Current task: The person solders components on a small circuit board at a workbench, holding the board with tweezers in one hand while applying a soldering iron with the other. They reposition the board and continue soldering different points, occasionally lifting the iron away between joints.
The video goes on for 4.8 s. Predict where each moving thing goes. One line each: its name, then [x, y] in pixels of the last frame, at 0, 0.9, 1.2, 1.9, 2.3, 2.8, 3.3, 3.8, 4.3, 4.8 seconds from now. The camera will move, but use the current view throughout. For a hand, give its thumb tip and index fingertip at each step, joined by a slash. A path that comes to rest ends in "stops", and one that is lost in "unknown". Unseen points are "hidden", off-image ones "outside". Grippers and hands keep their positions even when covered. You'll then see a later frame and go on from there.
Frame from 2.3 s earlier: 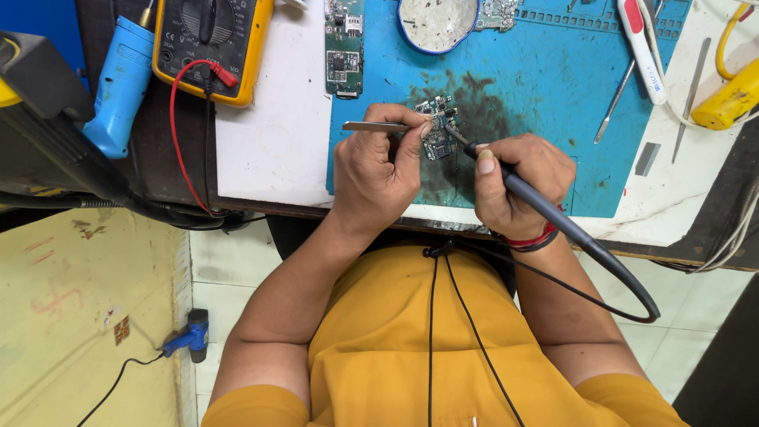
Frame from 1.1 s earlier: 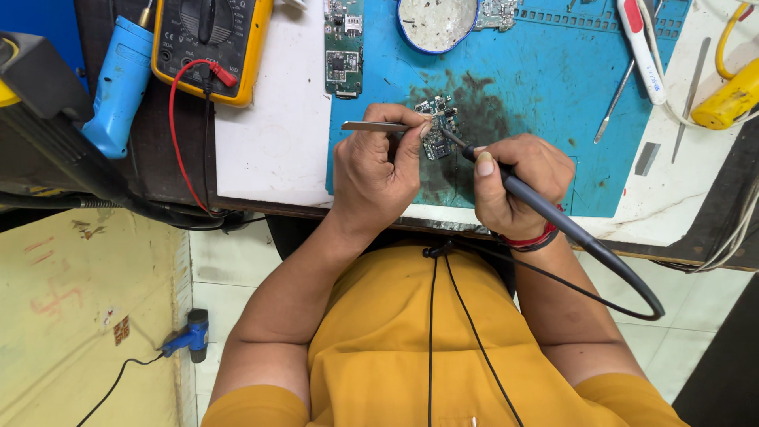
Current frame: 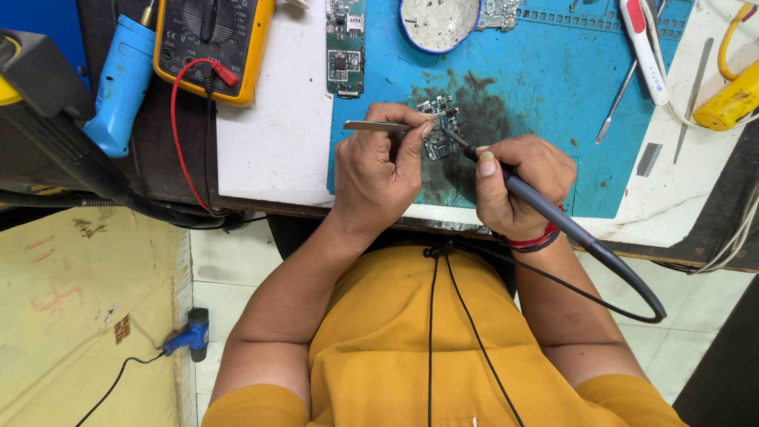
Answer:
dark grey soldering iron: [537, 200] [533, 198] [536, 200] [496, 163] [500, 156] [567, 183] [460, 160] [523, 196] [524, 218] [518, 215]
metal tweezers: [388, 127] [387, 126] [388, 127] [360, 112] [348, 113] [359, 116] [348, 122] [358, 119] [370, 120] [371, 119]
left hand: [427, 122]/[418, 119] [426, 122]/[417, 119] [427, 122]/[418, 119] [409, 111]/[401, 108] [399, 109]/[386, 99] [405, 113]/[395, 105] [400, 115]/[387, 103] [405, 115]/[395, 110] [412, 117]/[400, 112] [413, 118]/[401, 113]
right hand: [484, 150]/[492, 157] [485, 148]/[490, 158] [486, 150]/[492, 158] [455, 136]/[477, 106] [462, 141]/[500, 95] [540, 137]/[531, 125] [434, 150]/[448, 113] [475, 150]/[492, 134] [468, 164]/[476, 164] [461, 162]/[472, 162]

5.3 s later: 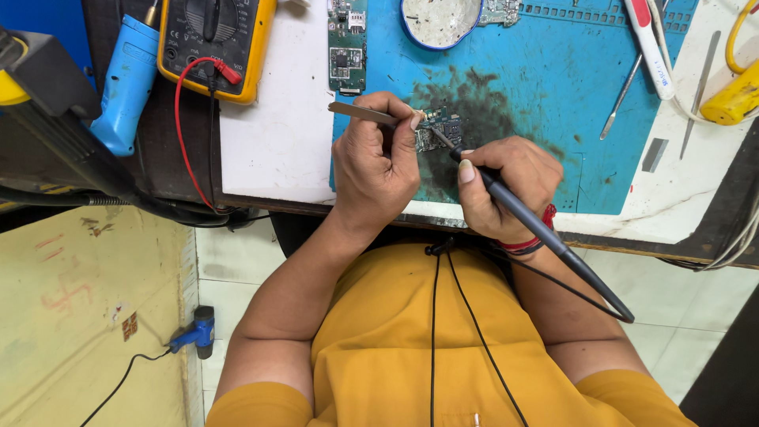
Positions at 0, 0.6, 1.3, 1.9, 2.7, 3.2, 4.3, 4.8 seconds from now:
dark grey soldering iron: [522, 212] [524, 212] [524, 213] [523, 212] [523, 212] [521, 211] [539, 194] [533, 195]
right hand: [465, 158]/[475, 159] [467, 158]/[476, 158] [467, 158]/[476, 161] [468, 159]/[477, 160] [468, 159]/[477, 159] [471, 154]/[478, 148] [479, 149]/[489, 149] [476, 148]/[483, 150]

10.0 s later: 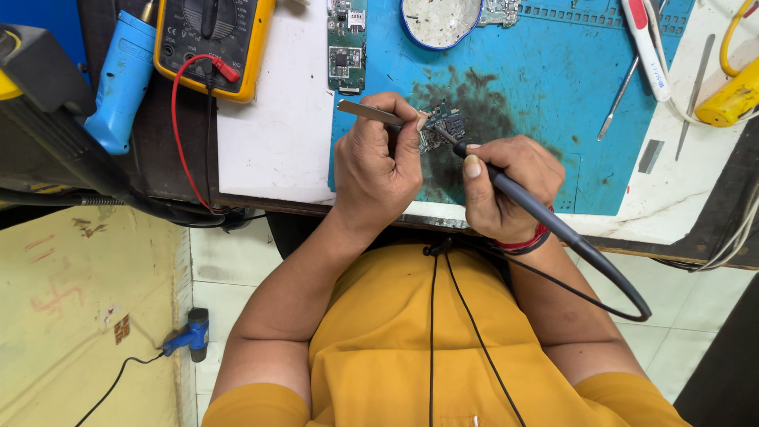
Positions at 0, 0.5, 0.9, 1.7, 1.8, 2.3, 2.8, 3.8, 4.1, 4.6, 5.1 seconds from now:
dark grey soldering iron: [528, 202] [521, 200] [524, 202] [525, 203] [526, 203] [519, 217] [503, 222] stops
right hand: [471, 151]/[477, 154] [466, 149]/[473, 148] [470, 151]/[474, 153] [469, 152]/[473, 153] [469, 152]/[473, 153] [460, 157]/[464, 155] stops

